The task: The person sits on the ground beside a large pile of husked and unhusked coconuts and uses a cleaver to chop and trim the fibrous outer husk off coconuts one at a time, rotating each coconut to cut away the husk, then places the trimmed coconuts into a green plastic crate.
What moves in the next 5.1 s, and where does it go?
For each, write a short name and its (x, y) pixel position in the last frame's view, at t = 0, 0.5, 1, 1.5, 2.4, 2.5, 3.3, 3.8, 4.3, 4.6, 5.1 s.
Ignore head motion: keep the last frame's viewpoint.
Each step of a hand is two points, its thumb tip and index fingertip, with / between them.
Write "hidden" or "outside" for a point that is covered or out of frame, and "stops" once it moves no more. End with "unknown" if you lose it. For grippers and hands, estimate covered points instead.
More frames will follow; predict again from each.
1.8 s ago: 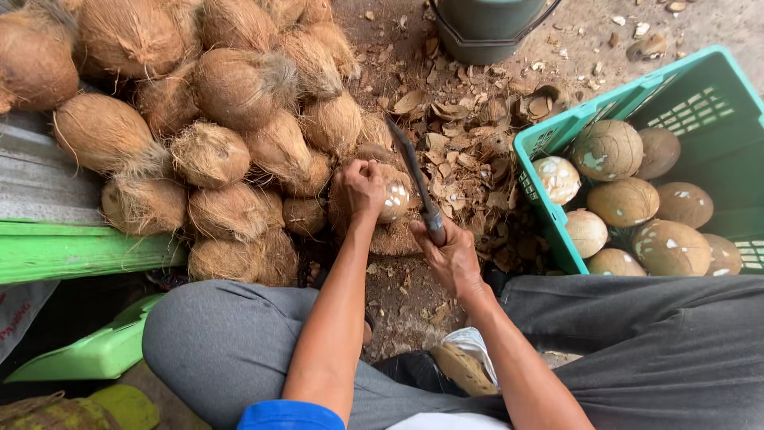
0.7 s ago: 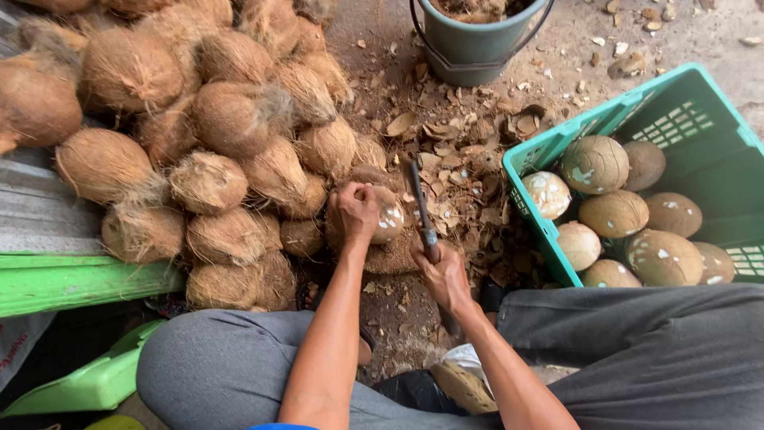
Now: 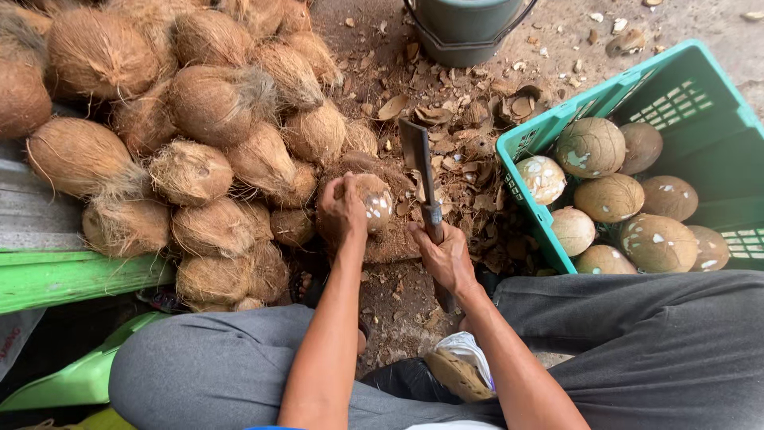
partly shelled coconut with white patches: (363, 203) (374, 201) (375, 178) (377, 157) (362, 126) (361, 125) (385, 141) (392, 145) (403, 163) (405, 172) (406, 173)
dark cleaver with wooden handle: (430, 203) (422, 216) (428, 181) (441, 143) (406, 128) (408, 120) (434, 149) (439, 156) (450, 166) (453, 179) (446, 185)
left hand: (350, 176)/(352, 186) (364, 168)/(361, 179) (365, 147)/(365, 161) (373, 123)/(363, 134) (358, 98)/(345, 100) (353, 93)/(348, 103) (376, 112)/(370, 116) (379, 118)/(371, 123) (393, 135)/(379, 140) (395, 145)/(382, 150) (397, 143)/(382, 145)
right hand: (414, 233)/(427, 249) (413, 233)/(424, 250) (413, 205)/(426, 223) (425, 172)/(437, 190) (399, 153)/(423, 167) (404, 149)/(425, 164) (433, 174)/(433, 183) (443, 184)/(453, 197) (445, 191)/(455, 208) (453, 202)/(459, 217) (447, 211)/(454, 221)

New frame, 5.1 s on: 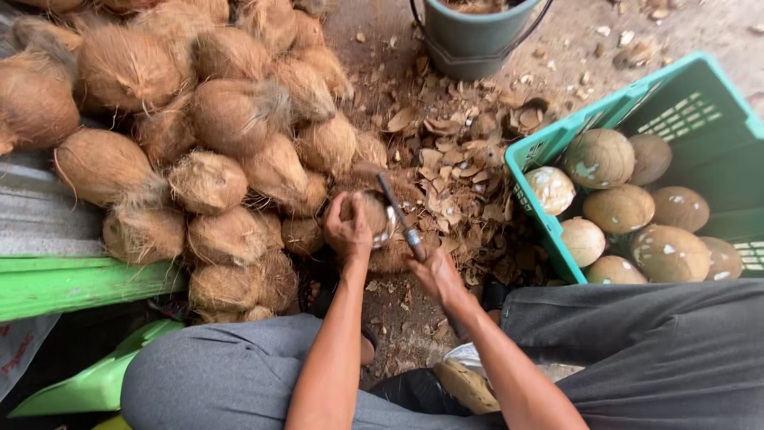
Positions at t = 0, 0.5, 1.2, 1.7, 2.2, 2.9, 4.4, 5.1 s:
partly shelled coconut with white patches: (368, 220) (367, 227) (368, 220) (369, 230) (368, 229) (374, 240) (381, 233) (380, 240)
dark cleaver with wooden handle: (407, 231) (415, 241) (424, 221) (414, 244) (416, 241) (425, 239) (442, 227) (427, 248)
left hand: (357, 193)/(346, 192) (353, 202)/(348, 204) (373, 198)/(338, 189) (361, 211)/(344, 206) (359, 210)/(346, 203) (366, 218)/(357, 216) (371, 209)/(363, 209) (370, 220)/(352, 221)
right hand: (407, 257)/(415, 266) (413, 271)/(430, 284) (420, 252)/(429, 261) (409, 269)/(423, 283) (420, 264)/(423, 267) (419, 270)/(432, 280) (424, 259)/(433, 278) (423, 277)/(437, 289)

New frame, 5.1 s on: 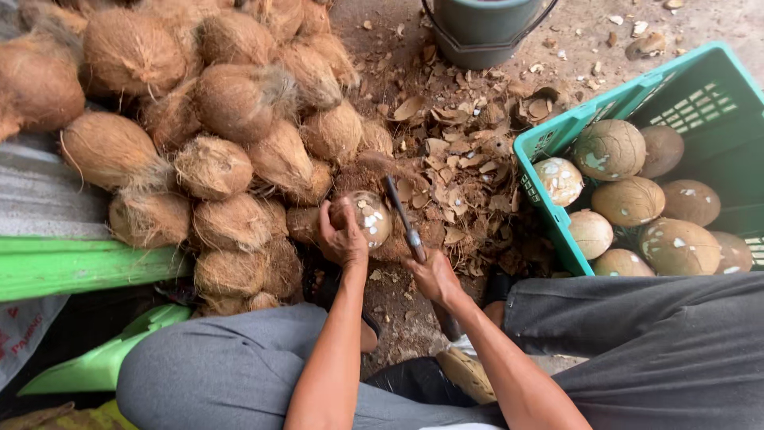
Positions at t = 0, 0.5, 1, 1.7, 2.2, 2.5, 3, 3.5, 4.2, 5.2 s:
partly shelled coconut with white patches: (362, 221) (357, 223) (358, 216) (353, 215) (364, 211) (370, 205) (371, 205) (371, 206) (372, 201) (371, 200)
dark cleaver with wooden handle: (409, 231) (424, 217) (406, 219) (425, 224) (446, 193) (413, 211) (418, 203) (420, 209) (439, 183) (415, 217)
left hand: (352, 201)/(336, 202) (348, 201)/(337, 199) (346, 192)/(340, 192) (350, 190)/(327, 198) (352, 187)/(347, 191) (361, 179)/(356, 182) (364, 184)/(357, 183) (367, 181)/(362, 184) (365, 176)/(360, 181) (357, 168)/(362, 181)
right hand: (405, 259)/(418, 272) (415, 243)/(430, 260) (402, 244)/(412, 259) (428, 254)/(430, 260) (436, 221)/(446, 236) (408, 236)/(428, 252) (408, 232)/(419, 245) (409, 228)/(419, 245) (425, 214)/(433, 227) (417, 241)/(418, 239)

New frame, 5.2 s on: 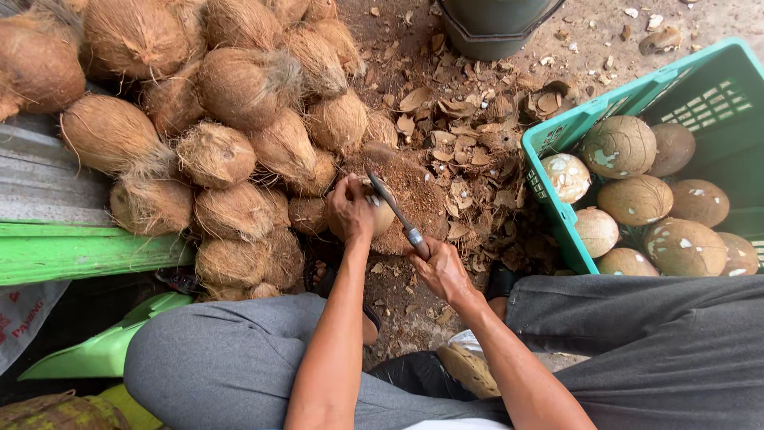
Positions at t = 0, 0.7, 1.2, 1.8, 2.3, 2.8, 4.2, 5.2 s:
dark cleaver with wooden handle: (408, 228) (415, 209) (423, 204) (409, 216) (414, 219) (417, 214) (447, 191) (426, 221)
left hand: (351, 176)/(357, 188) (353, 173)/(360, 186) (347, 171)/(355, 185) (351, 173)/(355, 185) (349, 179)/(355, 184) (372, 177)/(365, 189) (375, 177)/(362, 182) (364, 187)/(331, 185)
right hand: (409, 253)/(411, 251) (413, 238)/(418, 247) (414, 230)/(423, 246) (402, 240)/(420, 256) (408, 246)/(419, 256) (417, 241)/(421, 251) (432, 223)/(439, 237) (429, 249)/(438, 259)

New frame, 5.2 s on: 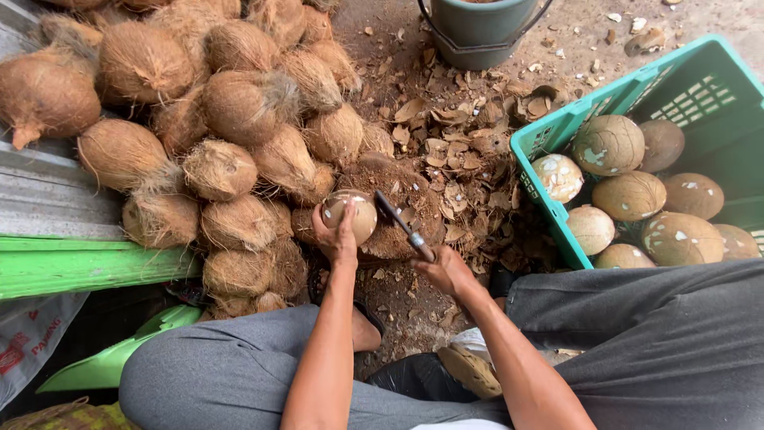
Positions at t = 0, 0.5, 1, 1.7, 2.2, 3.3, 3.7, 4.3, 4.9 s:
partly shelled coconut with white patches: (349, 217) (353, 210) (354, 207) (352, 203) (353, 207) (350, 203) (352, 210) (366, 206) (370, 204)
dark cleaver with wooden handle: (411, 234) (408, 213) (392, 217) (395, 204) (392, 206) (401, 221) (427, 193) (417, 205) (415, 221)
left hand: (349, 204)/(320, 203) (339, 183)/(338, 182) (339, 184)/(348, 193) (340, 181)/(342, 183) (343, 186)/(345, 186) (341, 184)/(337, 184) (351, 190)/(335, 189) (365, 186)/(356, 187) (372, 181)/(361, 181)
right hand: (414, 261)/(423, 270) (402, 236)/(417, 252) (393, 240)/(396, 251) (390, 233)/(406, 246) (389, 241)/(401, 252) (397, 244)/(412, 254) (417, 220)/(426, 233) (408, 233)/(423, 251) (415, 243)/(420, 255)

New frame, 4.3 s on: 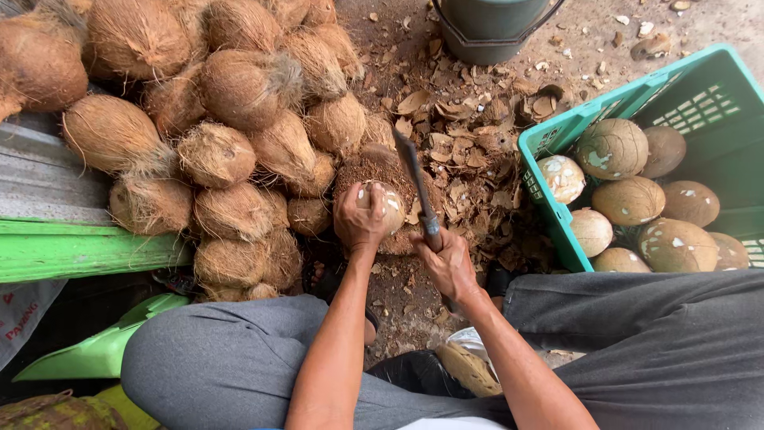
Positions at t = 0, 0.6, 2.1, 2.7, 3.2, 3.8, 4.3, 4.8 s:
dark cleaver with wooden handle: (427, 213) (424, 227) (426, 222) (422, 223) (425, 223) (420, 210) (427, 203) (435, 198)
left hand: (374, 189)/(363, 189) (382, 185)/(369, 184) (367, 183)/(353, 191) (368, 182)/(360, 195) (369, 187)/(360, 193) (364, 177)/(361, 191) stops
right hand: (418, 241)/(431, 260) (423, 250)/(428, 263) (435, 246)/(432, 254) (426, 248)/(429, 256) (425, 254)/(430, 263) (422, 242)/(425, 251) (419, 232)/(429, 245) (423, 229)/(424, 240)

